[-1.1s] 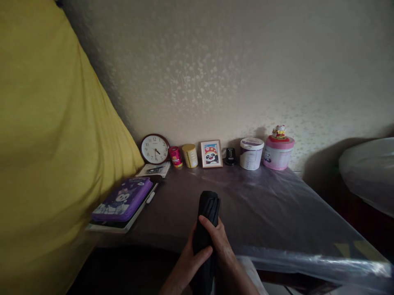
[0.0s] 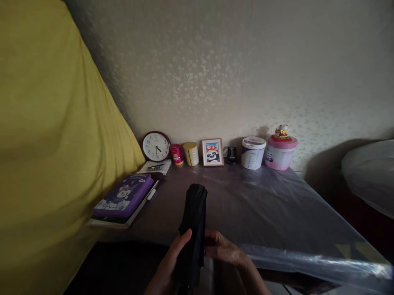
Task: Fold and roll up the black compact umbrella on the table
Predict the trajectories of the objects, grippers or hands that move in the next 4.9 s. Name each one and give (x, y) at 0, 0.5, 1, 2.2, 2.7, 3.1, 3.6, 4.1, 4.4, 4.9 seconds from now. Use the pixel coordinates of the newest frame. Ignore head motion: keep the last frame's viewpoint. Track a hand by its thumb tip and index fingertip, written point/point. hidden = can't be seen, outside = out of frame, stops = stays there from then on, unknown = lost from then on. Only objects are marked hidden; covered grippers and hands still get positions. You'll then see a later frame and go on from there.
black compact umbrella: (193, 233) (189, 233) (190, 233) (191, 235) (192, 235) (194, 234) (206, 230) (210, 239) (211, 236) (200, 233)
left hand: (190, 227)/(198, 245) (186, 225)/(197, 244) (188, 224)/(199, 244) (199, 236)/(198, 228) (202, 241)/(197, 225) (201, 235)/(200, 226) (211, 254)/(198, 219) (212, 262)/(205, 231) (213, 258)/(203, 224) (207, 241)/(202, 223)
right hand: (200, 252)/(194, 246) (201, 250)/(197, 245) (208, 227)/(210, 235) (208, 230)/(206, 231) (202, 233)/(199, 234) (203, 224)/(207, 212) (207, 207)/(209, 206) (218, 198)/(219, 200) (219, 198)/(221, 198) (211, 225)/(205, 217)

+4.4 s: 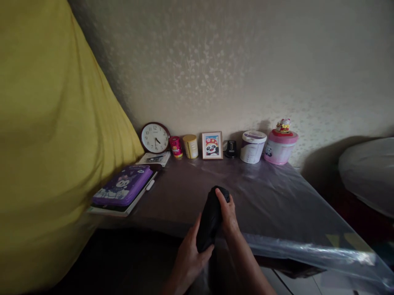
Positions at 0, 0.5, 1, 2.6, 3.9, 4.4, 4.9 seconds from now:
black compact umbrella: (209, 225) (198, 222) (197, 222) (201, 223) (200, 213) (201, 212) (196, 198)
left hand: (210, 244)/(200, 214) (205, 229)/(200, 212) (200, 226)/(199, 220) (191, 218)/(203, 228) (181, 232)/(173, 209) (172, 240)/(179, 210) (184, 232)/(185, 233)
right hand: (217, 190)/(219, 190) (208, 214)/(203, 207) (210, 211)/(208, 212) (215, 202)/(211, 206) (224, 204)/(227, 196) (232, 203)/(232, 199) (237, 202)/(237, 198)

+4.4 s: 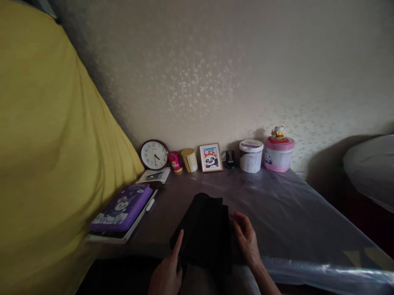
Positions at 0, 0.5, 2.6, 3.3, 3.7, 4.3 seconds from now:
black compact umbrella: (203, 233) (196, 218) (206, 221) (217, 225) (223, 231) (223, 234)
left hand: (173, 269)/(180, 233) (183, 260)/(185, 261) (199, 254)/(197, 241) (205, 259)/(199, 236) (206, 267)/(198, 239) (208, 269)/(199, 234)
right hand: (234, 220)/(234, 215) (239, 218)/(239, 214) (232, 219)/(233, 222) (252, 231)/(254, 231) (258, 230)/(260, 232) (224, 213)/(214, 205)

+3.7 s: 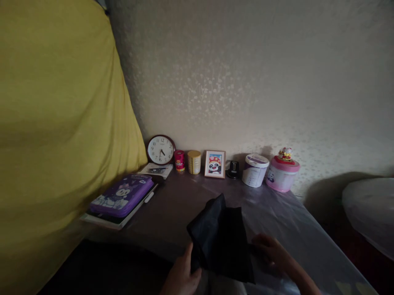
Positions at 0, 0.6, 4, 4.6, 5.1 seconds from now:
right hand: (253, 244)/(254, 246) (226, 220)/(216, 210) (207, 217)/(203, 215) (254, 224)/(248, 218) (247, 233)/(238, 232)

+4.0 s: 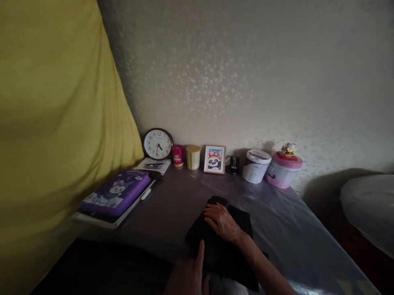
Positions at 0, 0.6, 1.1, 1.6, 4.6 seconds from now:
right hand: (207, 215)/(204, 213) (257, 223)/(250, 217) (250, 232)/(241, 231) (216, 210)/(210, 210) (238, 208)/(232, 204)

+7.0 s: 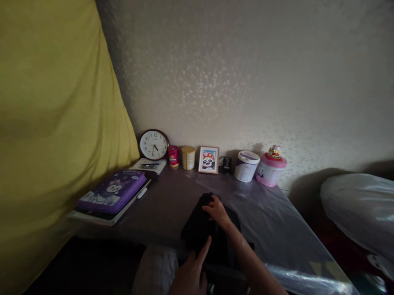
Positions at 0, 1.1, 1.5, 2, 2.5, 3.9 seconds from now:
black compact umbrella: (209, 230) (211, 233) (210, 232) (212, 232) (212, 232) (206, 220)
left hand: (200, 276)/(208, 238) (203, 264)/(199, 233) (202, 264)/(198, 233) (203, 258)/(195, 234) (203, 258)/(194, 234) (195, 241)/(191, 218)
right hand: (203, 207)/(209, 195) (212, 202)/(207, 199) (205, 216)/(200, 214) (233, 209)/(231, 206) (236, 211)/(237, 210) (206, 193)/(210, 188)

